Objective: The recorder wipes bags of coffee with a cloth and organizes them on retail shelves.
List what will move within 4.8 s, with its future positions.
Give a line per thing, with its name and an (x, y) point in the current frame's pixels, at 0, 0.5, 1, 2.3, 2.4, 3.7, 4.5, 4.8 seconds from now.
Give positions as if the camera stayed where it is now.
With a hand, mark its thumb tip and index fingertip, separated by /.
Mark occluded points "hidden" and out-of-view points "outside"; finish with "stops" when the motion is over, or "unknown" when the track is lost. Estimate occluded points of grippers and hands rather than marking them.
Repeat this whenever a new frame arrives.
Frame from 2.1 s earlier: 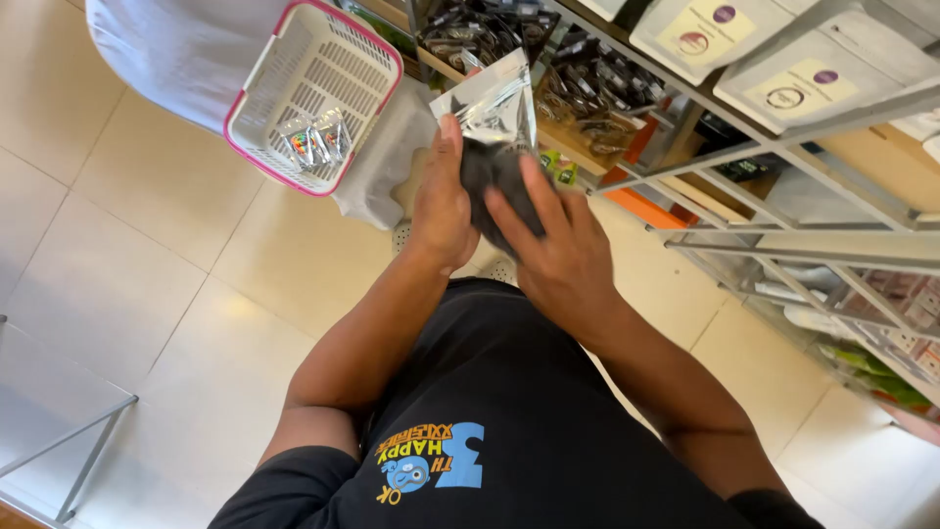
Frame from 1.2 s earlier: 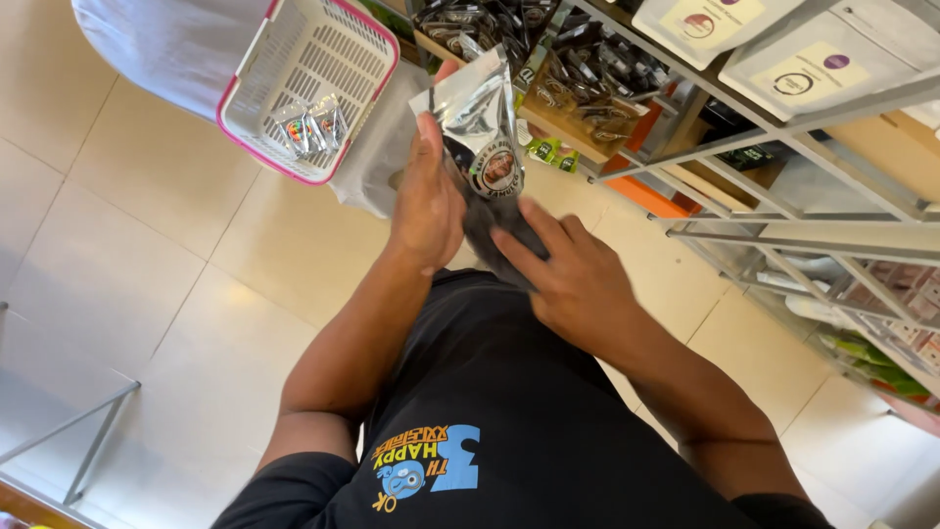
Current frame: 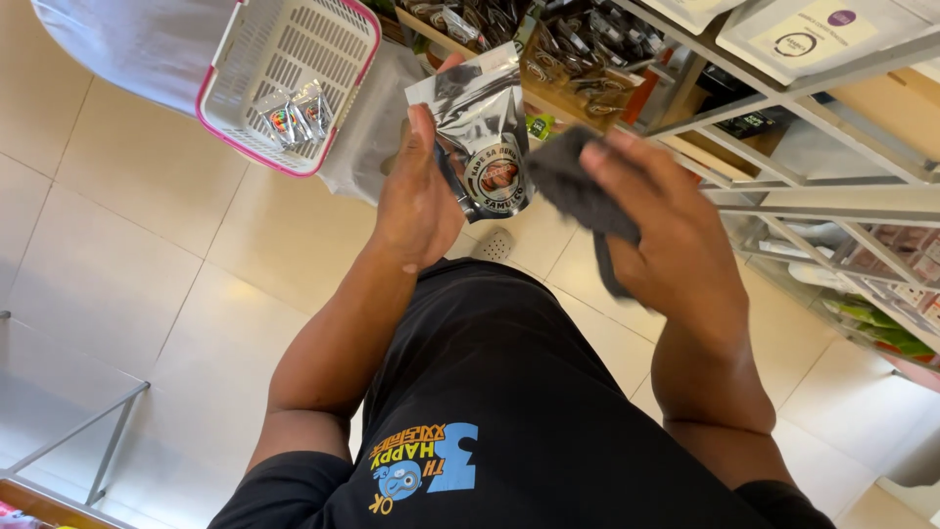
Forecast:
dark gray cloth: (580, 188) (584, 170) (571, 199) (506, 137) (512, 147) (593, 114) (556, 60) (538, 172)
silver foil coffee pouch: (479, 137) (483, 136) (483, 114) (499, 80) (509, 92) (547, 168) (510, 114) (468, 26)
left hand: (411, 109)/(462, 57) (425, 111)/(464, 59) (424, 82)/(465, 36) (449, 38)/(523, 53) (489, 61)/(551, 84) (518, 113)/(565, 94) (468, 52)/(538, 44) outside
right hand: (606, 215)/(592, 149) (597, 198)/(598, 144) (591, 231)/(580, 186) (525, 189)/(508, 126) (539, 198)/(516, 140) (615, 160)/(616, 99) (571, 112)/(565, 47) (561, 211)/(545, 164)

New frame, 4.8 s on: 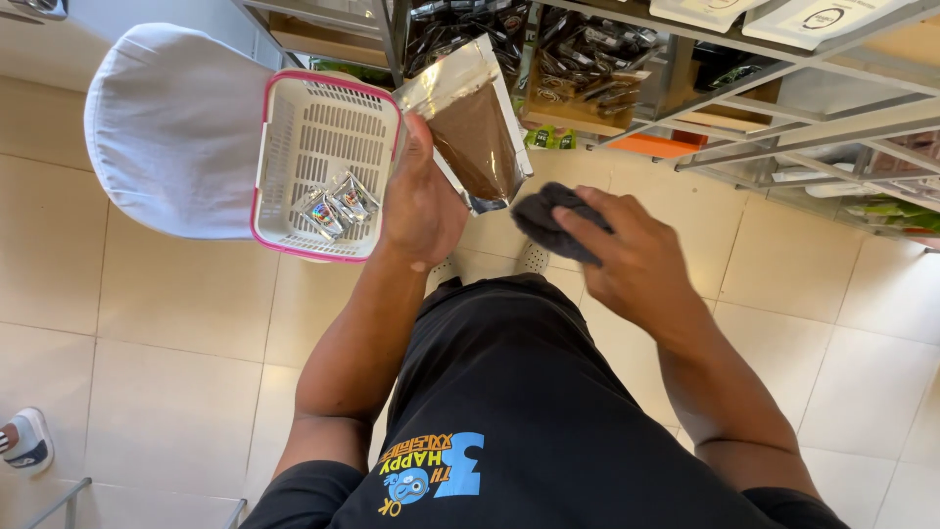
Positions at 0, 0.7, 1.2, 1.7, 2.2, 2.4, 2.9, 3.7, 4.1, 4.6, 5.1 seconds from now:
dark gray cloth: (555, 220) (518, 237) (572, 253) (658, 299) (695, 294) (707, 279) (663, 192) (559, 148) (552, 148) stops
silver foil coffee pouch: (470, 129) (462, 162) (511, 176) (626, 263) (693, 252) (685, 231) (653, 146) (579, 69) (569, 82) (564, 86) (559, 89)
left hand: (409, 118)/(467, 86) (419, 140)/(471, 131) (469, 147)/(486, 139) (625, 240)/(625, 255) (658, 260)/(670, 246) (633, 259)/(649, 241) (602, 185)/(617, 166) (558, 82)/(567, 74) (550, 92)/(558, 82) (545, 99)/(554, 90) (534, 110)/(542, 98)
right hand: (584, 246)/(560, 214) (538, 274)/(522, 230) (604, 285)/(594, 228) (695, 310)/(655, 283) (694, 307)/(672, 272) (687, 289)/(676, 266) (659, 205)/(648, 166) (567, 152)/(560, 124) (555, 145)/(549, 116) (548, 135)/(544, 108) (549, 129)/(543, 109)

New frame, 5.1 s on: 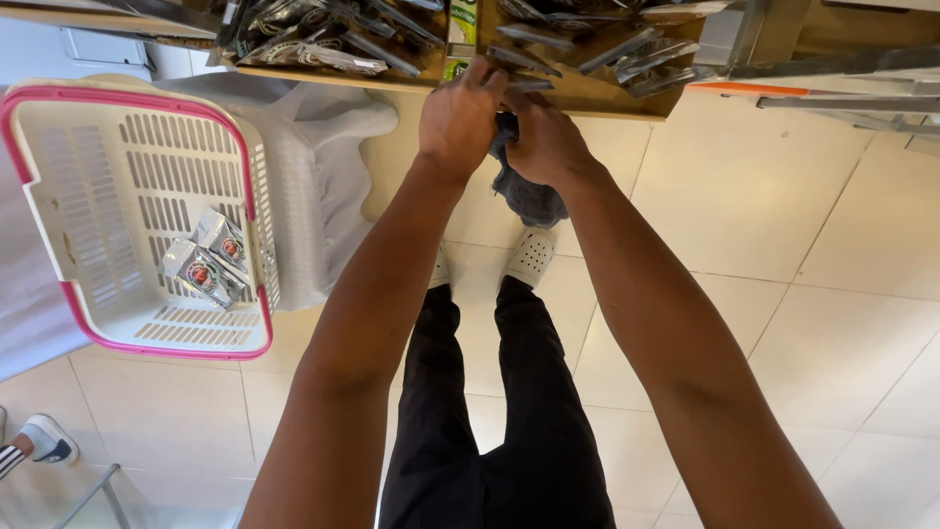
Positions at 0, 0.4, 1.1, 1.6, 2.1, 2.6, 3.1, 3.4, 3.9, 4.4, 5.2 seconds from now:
dark gray cloth: (523, 184) (524, 183) (513, 161) (511, 167) (522, 201) (272, 335) (218, 328) (238, 302) (178, 326) outside outside
silver foil coffee pouch: (200, 273) (200, 273) (200, 273) (200, 273) (200, 273) (200, 273) (192, 297) (210, 283) (184, 301) (76, 456) outside
left hand: (486, 108)/(498, 85) (487, 103)/(488, 75) (475, 52)/(488, 25) (482, 46)/(483, 44) (492, 119)/(485, 85) (213, 314)/(216, 305) (191, 305)/(180, 307) (175, 299)/(189, 304) (163, 320)/(180, 321) outside outside
right hand: (515, 140)/(504, 97) (513, 140)/(504, 103) (522, 147)/(513, 103) (517, 156)/(510, 105) (522, 185)/(514, 144) (285, 319)/(245, 297) (200, 310)/(188, 291) (217, 288)/(211, 267) (163, 315)/(149, 289) outside unknown

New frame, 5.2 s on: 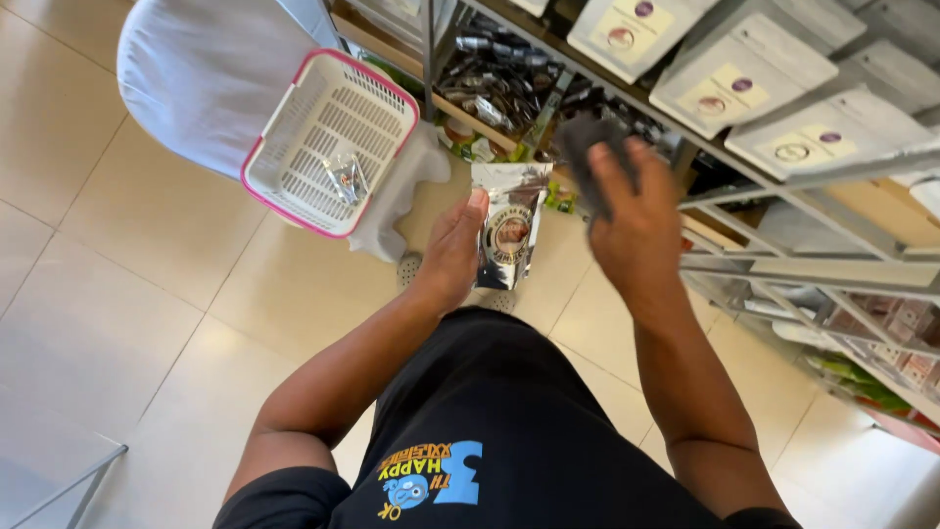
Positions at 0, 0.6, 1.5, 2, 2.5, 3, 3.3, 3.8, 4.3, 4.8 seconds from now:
dark gray cloth: (590, 162) (552, 204) (620, 193) (601, 211) (549, 224) (548, 216) (621, 178) (561, 183) (578, 184) (576, 206)
silver foil coffee pouch: (507, 225) (521, 251) (538, 189) (503, 165) (509, 189) (528, 213) (536, 215) (537, 214) (538, 221) (538, 237)
left hand: (478, 193)/(513, 190) (505, 203)/(536, 184) (502, 172)/(542, 149) (457, 143)/(497, 123) (484, 153)/(511, 147) (514, 163)/(554, 146) (517, 178)/(546, 171) (524, 154)/(558, 136) (527, 157)/(567, 152) (543, 194)/(568, 189)
right hand: (606, 203)/(597, 148) (574, 236)/(555, 200) (620, 218)/(629, 182) (613, 247)/(609, 196) (561, 245)/(558, 193) (567, 250)/(554, 212) (615, 208)/(635, 173) (577, 228)/(565, 177) (591, 225)/(587, 177) (581, 252)/(587, 199)

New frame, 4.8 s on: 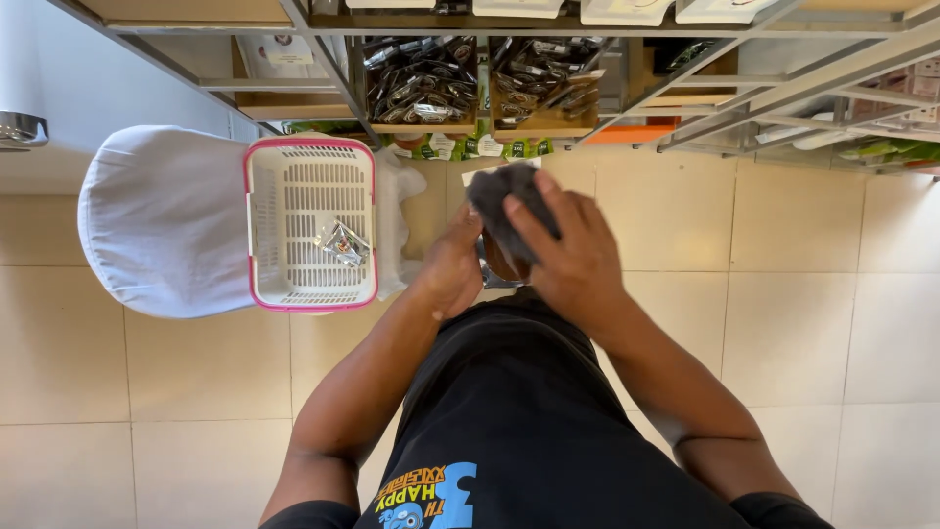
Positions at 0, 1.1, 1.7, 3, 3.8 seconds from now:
dark gray cloth: (510, 209) (580, 207) (606, 249) (560, 168) (553, 155)
silver foil coffee pouch: (501, 235) (537, 191) (581, 158) (572, 98) (561, 111)
left hand: (478, 206)/(500, 183) (509, 167)/(542, 163) (563, 135)/(564, 131) (567, 94)/(569, 87) (550, 111)/(552, 107)
right hand: (539, 244)/(514, 200) (600, 228)/(591, 197) (621, 235)/(606, 195) (564, 172)/(554, 155) (554, 159)/(546, 136)

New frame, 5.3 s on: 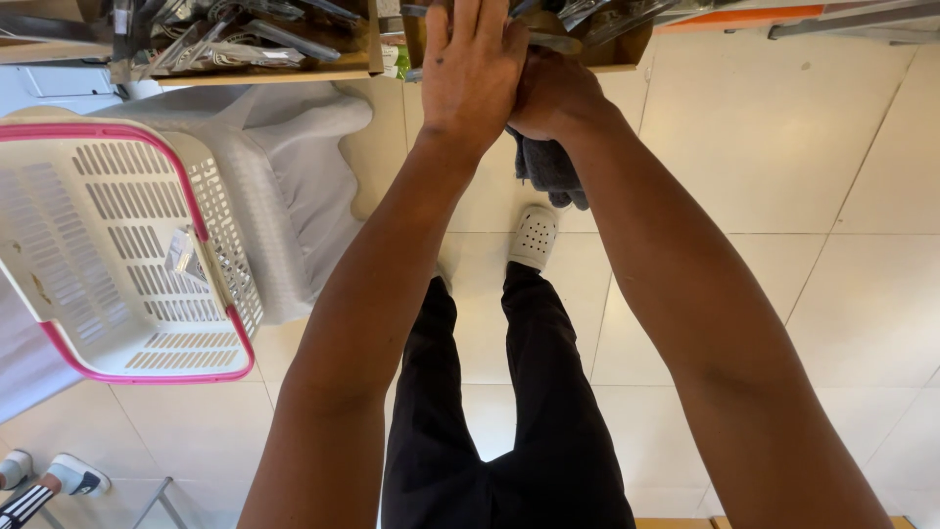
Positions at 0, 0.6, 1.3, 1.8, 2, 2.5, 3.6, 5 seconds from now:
dark gray cloth: (546, 168) (546, 169) (481, 201) (218, 443) (168, 458) (215, 363) outside outside
silver foil coffee pouch: (188, 259) (188, 259) (188, 259) (188, 259) (188, 259) (225, 309) (34, 496) outside
left hand: (509, 47)/(506, 41) (505, 46)/(509, 30) (456, 198)/(445, 180) (184, 369)/(187, 359) (213, 344)/(216, 336) (212, 327)/(220, 327) outside outside
right hand: (496, 107)/(507, 81) (495, 111)/(514, 66) (487, 203)/(479, 162) (223, 434)/(180, 412) (163, 446)/(130, 428) (183, 344)/(190, 325) outside outside

